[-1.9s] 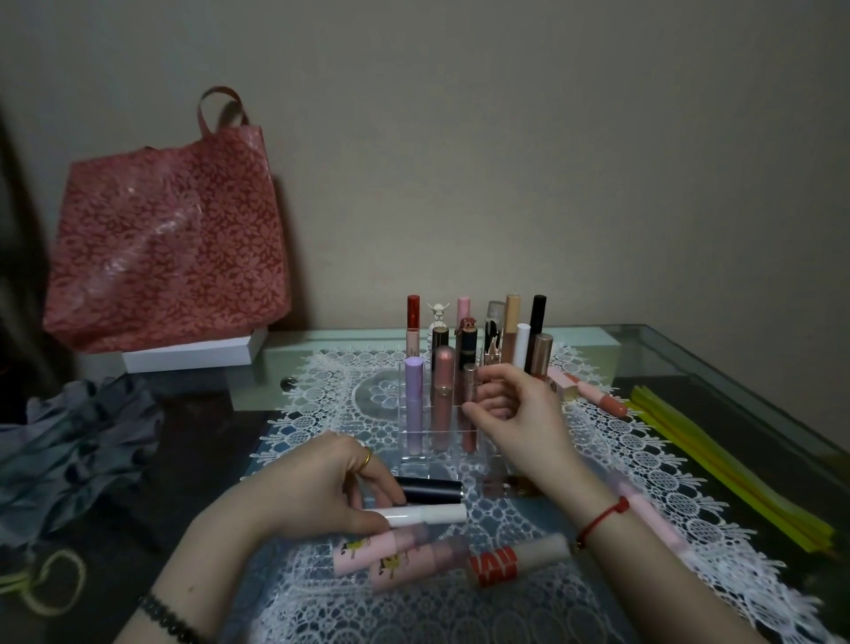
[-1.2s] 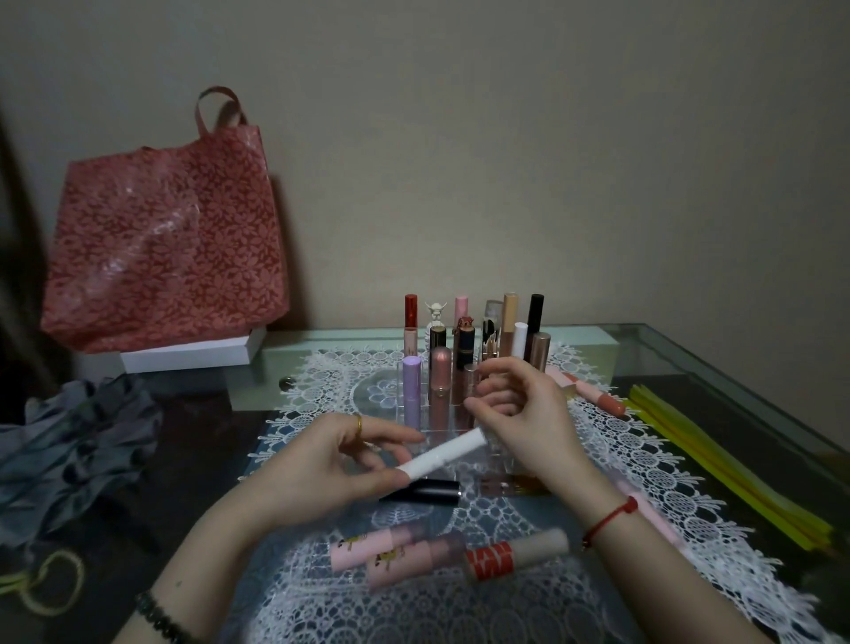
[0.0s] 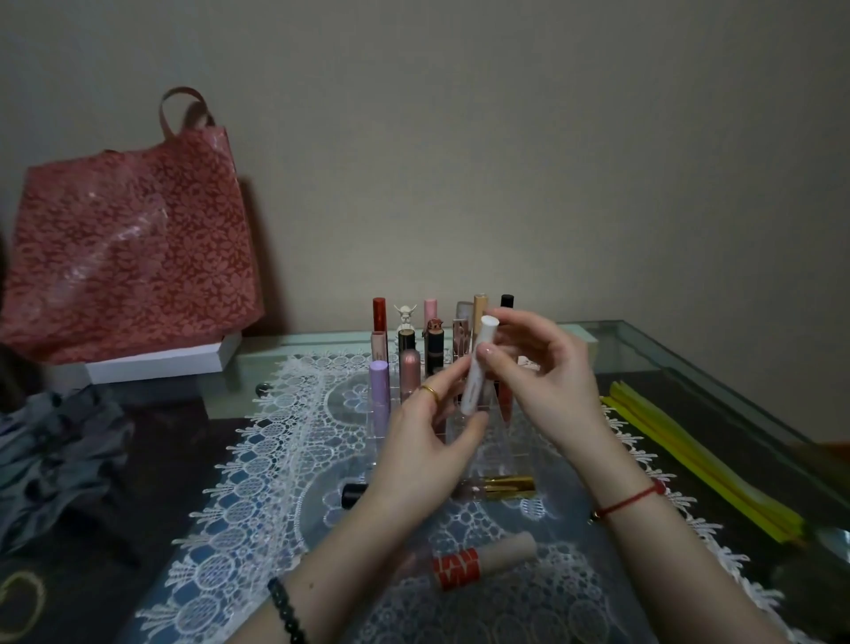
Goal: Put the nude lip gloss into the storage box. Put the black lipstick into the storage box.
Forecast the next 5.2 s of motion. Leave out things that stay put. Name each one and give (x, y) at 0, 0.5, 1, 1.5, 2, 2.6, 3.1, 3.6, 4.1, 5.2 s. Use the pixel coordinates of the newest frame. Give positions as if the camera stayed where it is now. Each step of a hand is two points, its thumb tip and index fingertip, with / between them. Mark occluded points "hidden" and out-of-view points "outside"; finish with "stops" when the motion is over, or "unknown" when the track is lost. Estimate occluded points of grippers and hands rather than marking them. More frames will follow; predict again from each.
slim white lip gloss: (478, 368) (466, 397) (463, 407) stops
rounded coral-nude lip gloss: (571, 399) (571, 399) (571, 399) (571, 399) (571, 399) (571, 399) (565, 389) (571, 376) (554, 327) (493, 405)
left hand: (490, 411)/(484, 347) (497, 452)/(468, 368) (491, 457)/(462, 381) (487, 458)/(461, 382) (483, 455)/(456, 383) (408, 374)/(413, 341) (391, 441)/(353, 359) (399, 467)/(370, 388) stops
right hand: (477, 347)/(481, 307) (462, 377)/(463, 344) (459, 389)/(459, 355) (459, 389)/(460, 359) (473, 376)/(475, 344) (553, 321)/(560, 294) (559, 388)/(568, 365) (579, 383)/(582, 366) (543, 343)/(545, 315) (483, 402)/(485, 400)

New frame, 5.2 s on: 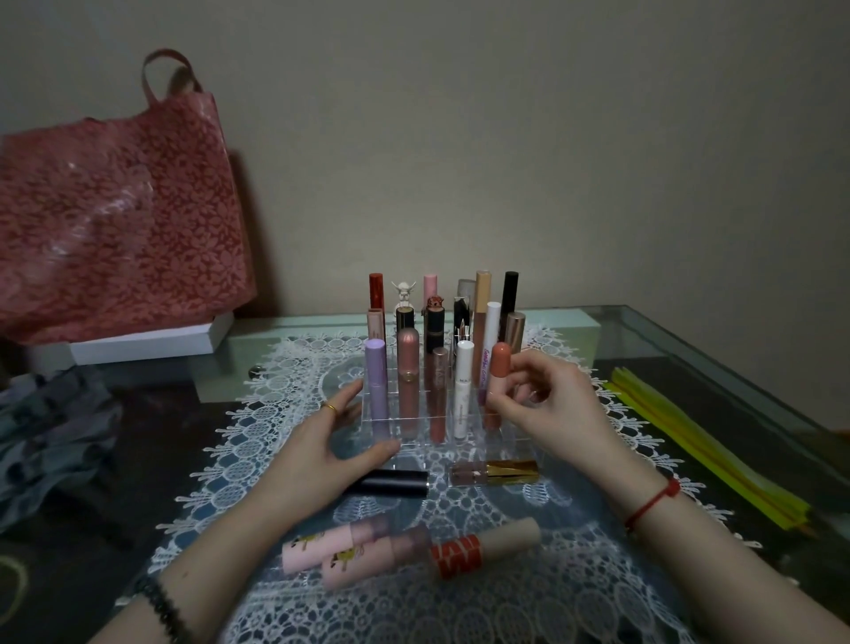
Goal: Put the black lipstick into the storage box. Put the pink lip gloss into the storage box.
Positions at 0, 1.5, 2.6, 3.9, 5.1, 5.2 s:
square pink lip gloss with gold top: hidden hidden hidden (542, 350) (524, 375) (524, 378)
right hand: (485, 384)/(487, 382) (483, 387)/(485, 374) (487, 387)/(490, 367) (528, 347)/(536, 339) (519, 375)/(528, 335) (519, 380)/(528, 341)

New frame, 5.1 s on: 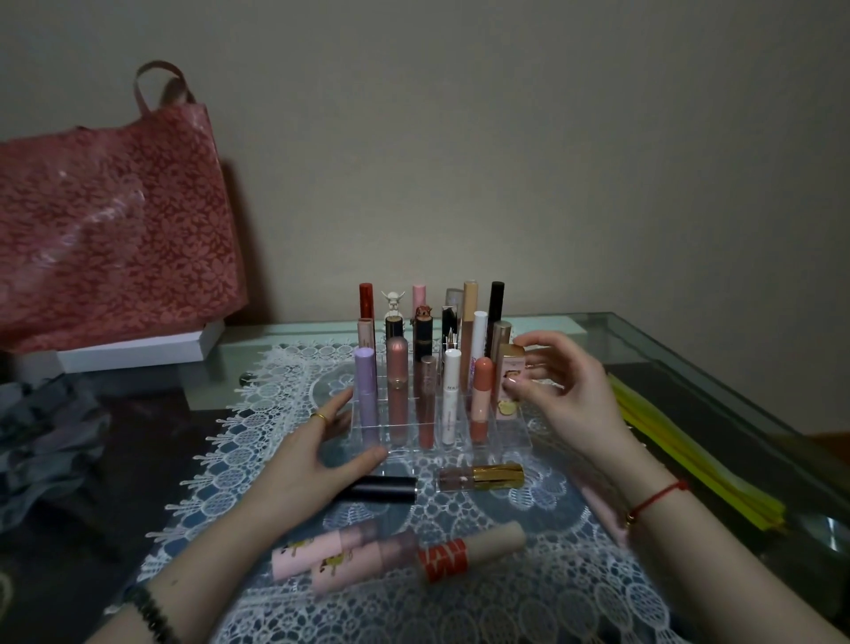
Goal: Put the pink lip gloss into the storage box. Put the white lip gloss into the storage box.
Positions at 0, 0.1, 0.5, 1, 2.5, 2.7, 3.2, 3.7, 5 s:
square pink lip gloss with gold top: (509, 382) (508, 385) (512, 388) (508, 402) (471, 401) stops
black lipstick: (377, 489) (377, 489) (377, 489) (377, 489) (336, 398) (345, 405) (369, 413) (368, 427) (351, 437)
left hand: (386, 457)/(359, 379) (385, 457)/(358, 379) (387, 457)/(359, 377) (385, 459)/(357, 376) (334, 401)/(338, 367) (353, 408)/(345, 375) (362, 422)/(364, 392) (367, 438)/(366, 415) (348, 559)/(355, 519)
right hand: (504, 382)/(513, 343) (505, 386)/(512, 349) (511, 390)/(516, 353) (510, 400)/(507, 368) (343, 421)/(330, 391) (340, 420)/(333, 387) (361, 417)/(361, 377) (368, 424)/(360, 390) (385, 542)/(365, 499)

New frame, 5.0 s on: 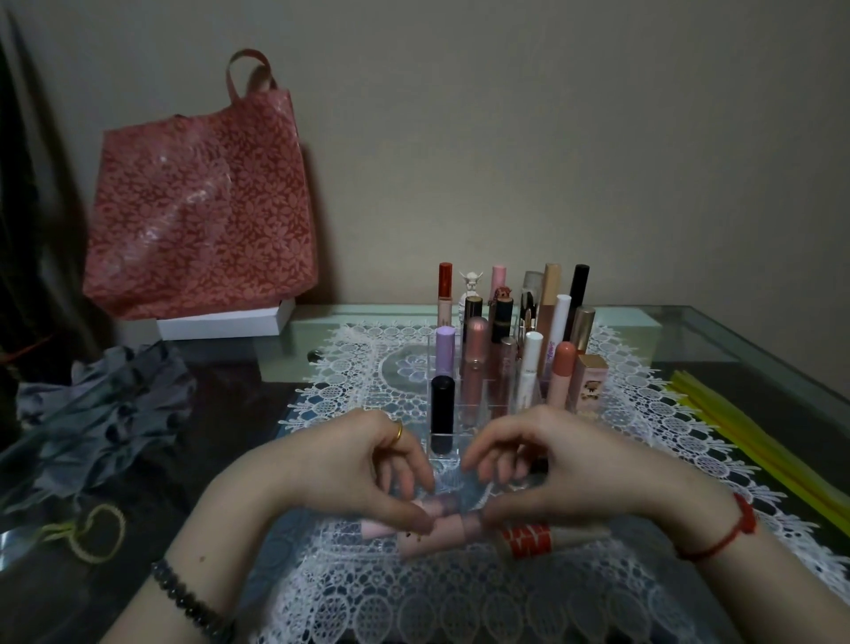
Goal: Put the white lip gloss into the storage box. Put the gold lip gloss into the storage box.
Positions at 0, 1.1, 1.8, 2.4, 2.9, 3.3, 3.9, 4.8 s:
pink cartoon lip gloss: (408, 517) (427, 458) (490, 377) (479, 408) (476, 417) stops
pink cartoon lip gloss: (445, 534) (445, 534) (445, 534) (445, 534) (445, 534) (445, 534) (463, 509) (523, 366)
left hand: (433, 528)/(437, 492) (444, 474)/(446, 445) (454, 402)/(418, 327) (453, 445)/(429, 373) (455, 446)/(430, 373) (449, 423)/(428, 379) (457, 541)/(446, 510) (454, 406)/(427, 330)
right hand: (472, 515)/(454, 472) (462, 469)/(452, 436) (489, 372)/(496, 337) (474, 400)/(478, 367) (470, 409)/(475, 376) (487, 396)/(491, 364) (470, 506)/(454, 476) (517, 360)/(527, 332)

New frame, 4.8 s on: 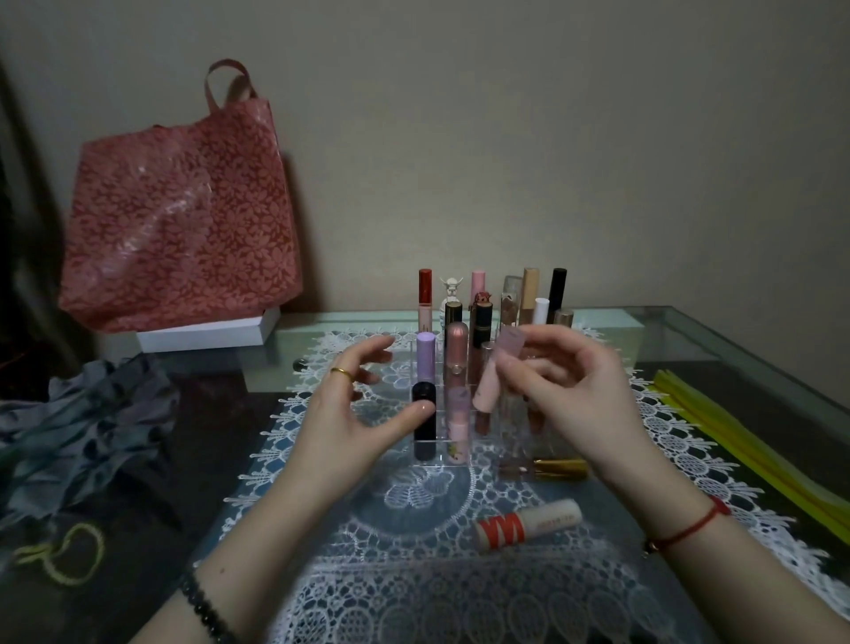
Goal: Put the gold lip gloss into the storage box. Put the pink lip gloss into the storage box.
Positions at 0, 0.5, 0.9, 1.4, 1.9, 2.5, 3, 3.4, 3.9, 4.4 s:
pink cartoon lip gloss: (497, 370) (488, 404) (487, 415) (486, 420) stops
white lip gloss with red markings: (527, 524) (527, 524) (527, 524) (527, 524) (527, 524) (519, 529) (528, 514) (534, 427) (550, 360) (530, 379)
left hand: (433, 413)/(405, 337) (438, 452)/(415, 381) (437, 449)/(415, 379) (439, 448)/(416, 378) (433, 429)/(406, 379) (527, 561)/(510, 490) (516, 532)/(511, 494) (484, 440)/(473, 374) (460, 450)/(389, 329) (458, 452)/(417, 370)
right hand: (495, 365)/(504, 337) (480, 400)/(485, 377) (478, 403)/(482, 386) (479, 413)/(483, 390) (505, 384)/(510, 366) (509, 523)/(500, 487) (515, 535)/(499, 499) (526, 456)/(517, 427) (535, 368)/(551, 317) (519, 385)/(526, 336)

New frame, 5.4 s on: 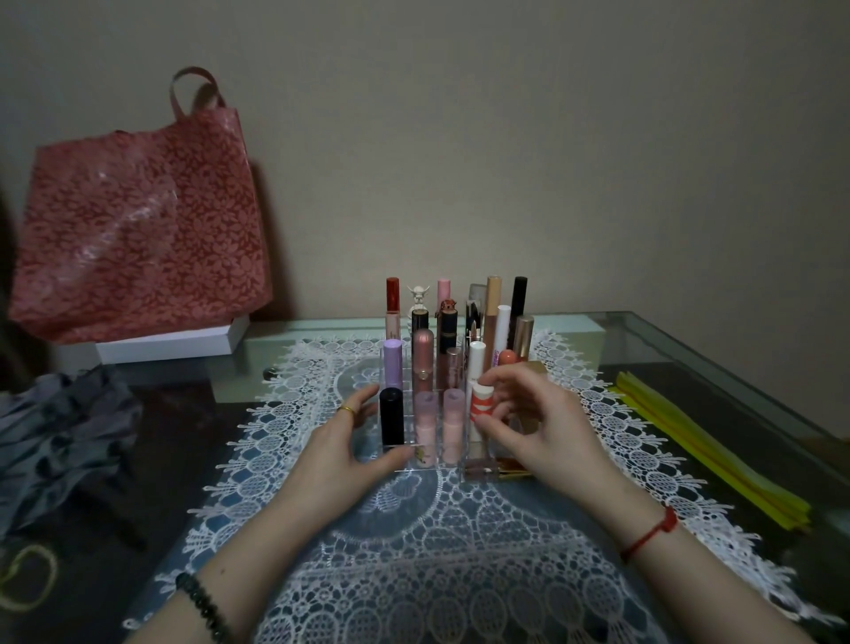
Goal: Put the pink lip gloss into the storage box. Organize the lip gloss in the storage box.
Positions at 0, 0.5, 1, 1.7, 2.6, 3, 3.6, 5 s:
gold-capped lip gloss: (501, 470) (501, 470) (507, 468) (483, 442) (523, 395) (514, 411) (510, 418) (509, 425)
left hand: (417, 453)/(384, 377) (423, 424)/(410, 379) (487, 504)/(491, 452) (476, 486)/(490, 457) (427, 451)/(357, 347) (428, 460)/(385, 376) stops
right hand: (474, 423)/(475, 386) (514, 433)/(507, 416) (513, 475)/(501, 455) (493, 452)/(490, 405) (518, 391)/(533, 354) (509, 410)/(512, 370) (502, 416)/(506, 382) (584, 396)/(592, 352)

